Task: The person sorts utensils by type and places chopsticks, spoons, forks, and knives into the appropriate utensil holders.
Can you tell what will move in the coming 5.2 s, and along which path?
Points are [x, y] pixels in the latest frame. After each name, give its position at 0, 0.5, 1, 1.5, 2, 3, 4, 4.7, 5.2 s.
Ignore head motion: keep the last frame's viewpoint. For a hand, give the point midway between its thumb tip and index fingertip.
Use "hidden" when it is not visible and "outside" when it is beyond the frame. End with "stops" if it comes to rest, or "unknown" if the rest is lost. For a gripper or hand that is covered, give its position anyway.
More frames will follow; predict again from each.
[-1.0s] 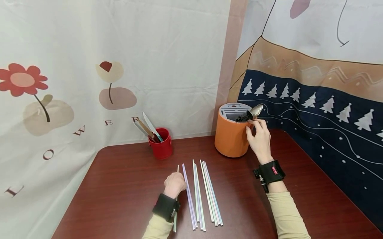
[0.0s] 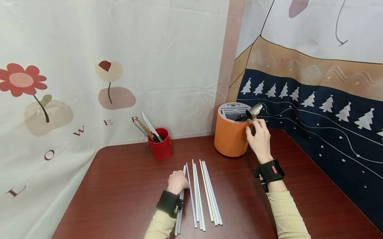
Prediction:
green and purple chopstick pair: [181, 198] [180, 189] [179, 165] [178, 162] [184, 154] [218, 106] [232, 109] [236, 111] [238, 110]
left hand: [186, 186] [183, 179] [181, 159] [182, 160] [187, 150] [222, 105] [236, 109] [237, 117] [236, 121]

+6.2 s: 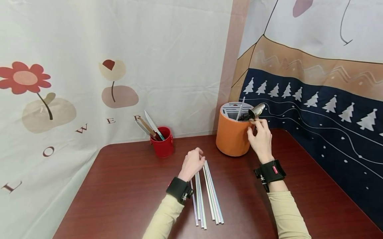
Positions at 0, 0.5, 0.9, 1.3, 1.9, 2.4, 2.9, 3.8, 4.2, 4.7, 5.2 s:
purple and green chopstick pair: [195, 193] [195, 193] [195, 191] [192, 191] [194, 193] [192, 184] [191, 157] [192, 160] [202, 144] [214, 110] [226, 103]
left hand: [204, 156] [191, 180] [194, 183] [195, 180] [196, 184] [193, 175] [192, 154] [194, 162] [204, 145] [220, 112] [231, 104]

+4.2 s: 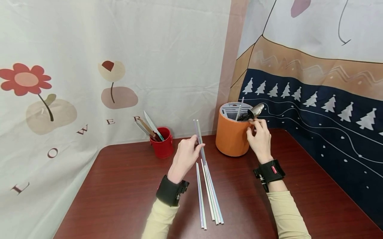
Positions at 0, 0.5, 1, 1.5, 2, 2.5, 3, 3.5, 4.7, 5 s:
purple and green chopstick pair: [200, 143] [213, 110] [225, 103] [229, 108] [233, 107] [238, 110] stops
left hand: [204, 145] [219, 112] [230, 104] [232, 111] [236, 113] [237, 118] [230, 122] [214, 145] [199, 179] [199, 182]

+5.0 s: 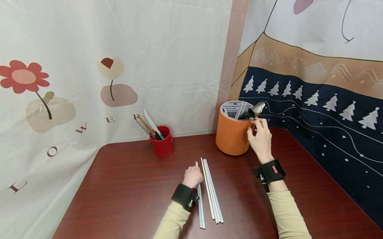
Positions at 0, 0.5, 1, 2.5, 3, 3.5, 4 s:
lavender and green chopstick pair: [199, 195] [200, 196] [199, 182] [206, 135] [214, 110] [221, 104] [228, 104]
left hand: [199, 180] [200, 181] [199, 169] [207, 129] [216, 107] [223, 101] [231, 102]

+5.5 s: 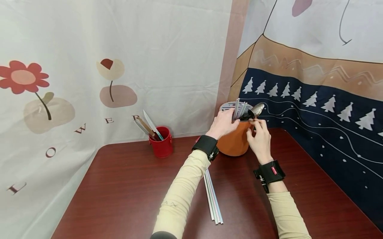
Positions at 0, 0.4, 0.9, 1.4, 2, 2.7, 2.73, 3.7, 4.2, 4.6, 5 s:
pale green chopstick pair: [207, 189] [207, 189] [207, 189] [207, 189] [207, 189] [206, 190] [206, 189] [203, 181] [201, 167] [200, 153] [201, 146]
left hand: [239, 115] [234, 118] [226, 132] [212, 157] [205, 180] [207, 180] [207, 179] [202, 172] [201, 160] [202, 150] [203, 145]

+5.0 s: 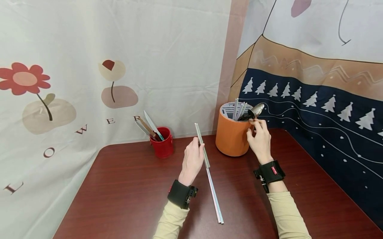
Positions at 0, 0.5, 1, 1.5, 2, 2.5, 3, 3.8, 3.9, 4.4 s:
pale green chopstick pair: [202, 146] [204, 136] [205, 122] [211, 108] [219, 106] [223, 107] [229, 108] [232, 107] [233, 107] [235, 107]
left hand: [204, 145] [206, 135] [209, 120] [215, 107] [223, 106] [226, 107] [232, 109] [235, 111] [235, 111] [238, 111]

